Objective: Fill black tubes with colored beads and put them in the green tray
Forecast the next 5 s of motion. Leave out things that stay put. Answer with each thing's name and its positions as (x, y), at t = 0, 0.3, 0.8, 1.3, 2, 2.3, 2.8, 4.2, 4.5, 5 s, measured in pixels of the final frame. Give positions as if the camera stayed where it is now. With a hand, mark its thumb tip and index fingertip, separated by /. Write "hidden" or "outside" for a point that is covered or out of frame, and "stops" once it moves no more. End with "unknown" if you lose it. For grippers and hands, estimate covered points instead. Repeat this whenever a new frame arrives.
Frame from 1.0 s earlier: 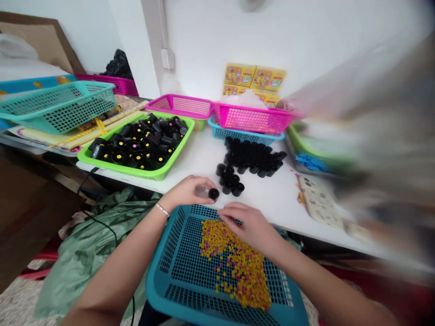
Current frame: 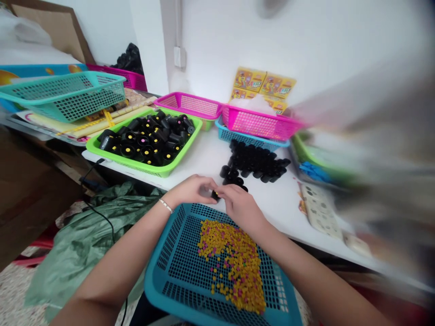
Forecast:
black tube: (215, 195) (216, 194) (216, 194) (212, 193) (151, 145) hidden hidden hidden hidden hidden
black tube: (231, 190) (231, 190) (231, 190) (231, 190) (231, 190) (231, 190) (222, 192) (229, 222) (218, 227) (222, 223)
yellow bead: hidden hidden hidden hidden hidden hidden hidden hidden (231, 236) (251, 237)
left hand: (216, 203)/(218, 193) (216, 203)/(219, 192) (216, 202)/(218, 192) (215, 202)/(217, 193) (158, 151)/(159, 133) (225, 190)/(232, 178) (228, 201)/(228, 194) (223, 220)/(243, 225) (225, 230)/(243, 223) (232, 230)/(232, 214)
right hand: (225, 195)/(213, 190) (226, 197)/(217, 188) (223, 198)/(214, 192) (223, 205)/(213, 193) (231, 275)/(221, 273) (234, 280)/(222, 274) unknown

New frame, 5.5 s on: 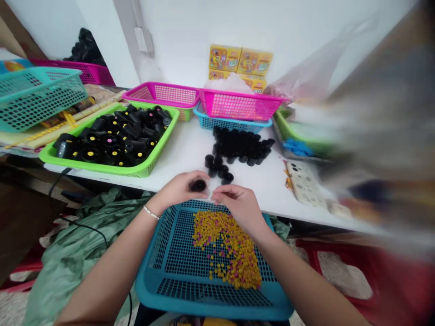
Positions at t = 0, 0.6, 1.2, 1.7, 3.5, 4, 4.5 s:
black tube: (209, 161) (209, 161) (209, 161) (209, 161) (209, 161) (209, 160) (192, 178)
yellow bead: (215, 203) (195, 184) (197, 185) (198, 185) hidden hidden hidden
left hand: (207, 195)/(209, 179) (205, 197)/(209, 179) (205, 193)/(210, 176) (205, 194)/(210, 177) (73, 95)/(77, 92) (207, 165)/(215, 154) (194, 185)/(195, 173)
right hand: (215, 194)/(213, 192) (204, 183)/(196, 186) (204, 188)/(192, 185) (210, 184)/(197, 182) (220, 257)/(208, 255) (228, 259)/(222, 262) (230, 251)/(220, 256)

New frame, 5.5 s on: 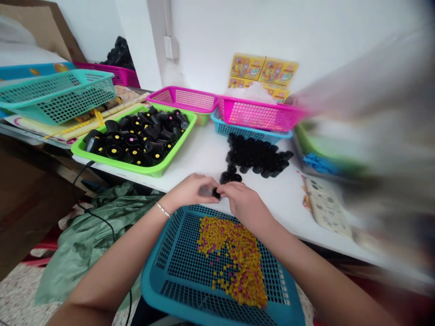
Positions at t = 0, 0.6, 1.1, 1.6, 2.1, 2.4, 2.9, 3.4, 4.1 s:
black tube: (216, 193) (217, 192) (214, 193) (216, 194) (215, 191) (214, 191) (221, 221) (233, 259) (247, 304)
yellow bead: hidden (218, 190) (218, 191) (218, 192) (222, 203) (224, 211) (230, 225) (246, 265) (264, 307)
left hand: (219, 203)/(219, 192) (218, 203)/(218, 190) (217, 201)/(218, 191) (217, 202)/(217, 192) (218, 202)/(218, 191) (216, 201)/(218, 192) (225, 232)/(233, 218) (237, 267)/(242, 260) (251, 306)/(249, 302)
right hand: (229, 194)/(214, 193) (228, 197)/(218, 187) (216, 211)/(213, 195) (223, 201)/(215, 187) (225, 210)/(212, 194) (225, 209)/(212, 192) (237, 226)/(230, 223) (254, 260)/(246, 263) (275, 302)/(261, 306)

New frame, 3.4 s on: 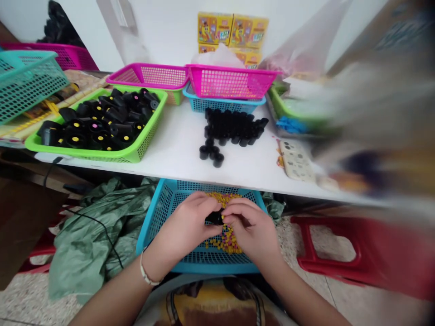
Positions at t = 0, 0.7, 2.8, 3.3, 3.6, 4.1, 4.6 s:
black tube: (215, 217) (226, 245) (17, 59) hidden hidden hidden hidden
black tube: (204, 152) (204, 152) (204, 152) (204, 152) (203, 151) (204, 168) (203, 172)
yellow bead: (223, 217) (237, 242) hidden hidden hidden hidden hidden
left hand: (217, 222)/(220, 215) (229, 245)/(225, 243) (33, 65)/(32, 58) (142, 99)/(150, 93) (207, 159)/(207, 147) (206, 176)/(209, 163) (203, 183)/(210, 154)
right hand: (230, 212)/(222, 215) (247, 238)/(233, 242) unknown

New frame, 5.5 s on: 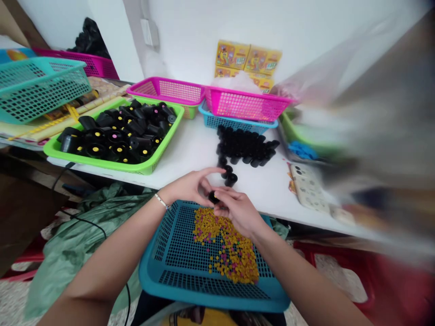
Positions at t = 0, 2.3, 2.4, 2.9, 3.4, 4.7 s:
black tube: (231, 179) (231, 185) (224, 192) (215, 191) (214, 192) (194, 175)
left hand: (213, 208)/(225, 172) (236, 197)/(237, 183) (229, 204)/(231, 190) (217, 204)/(223, 174) (216, 204)/(223, 175) (195, 178)/(203, 164)
right hand: (216, 191)/(211, 192) (233, 262)/(226, 263) (236, 254)/(225, 254) (225, 191)/(224, 181) (229, 195)/(212, 185) (241, 214)/(235, 195)

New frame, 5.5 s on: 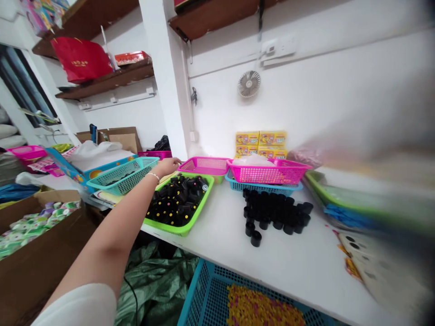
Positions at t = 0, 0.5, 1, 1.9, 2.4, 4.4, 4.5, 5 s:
black tube: (256, 238) (255, 238) (254, 253) (255, 260) (255, 260) hidden hidden hidden
black tube: (250, 228) (250, 228) (250, 228) (250, 228) (250, 228) (249, 227) (251, 232) (258, 259)
left hand: (182, 166)/(183, 164) (258, 250)/(259, 233) (260, 268)/(258, 250) (259, 278)/(259, 237) (259, 277)/(258, 234) (257, 239)/(249, 224) (258, 242)/(250, 229) (262, 276)/(255, 257)
right hand: (242, 314)/(232, 303) outside unknown

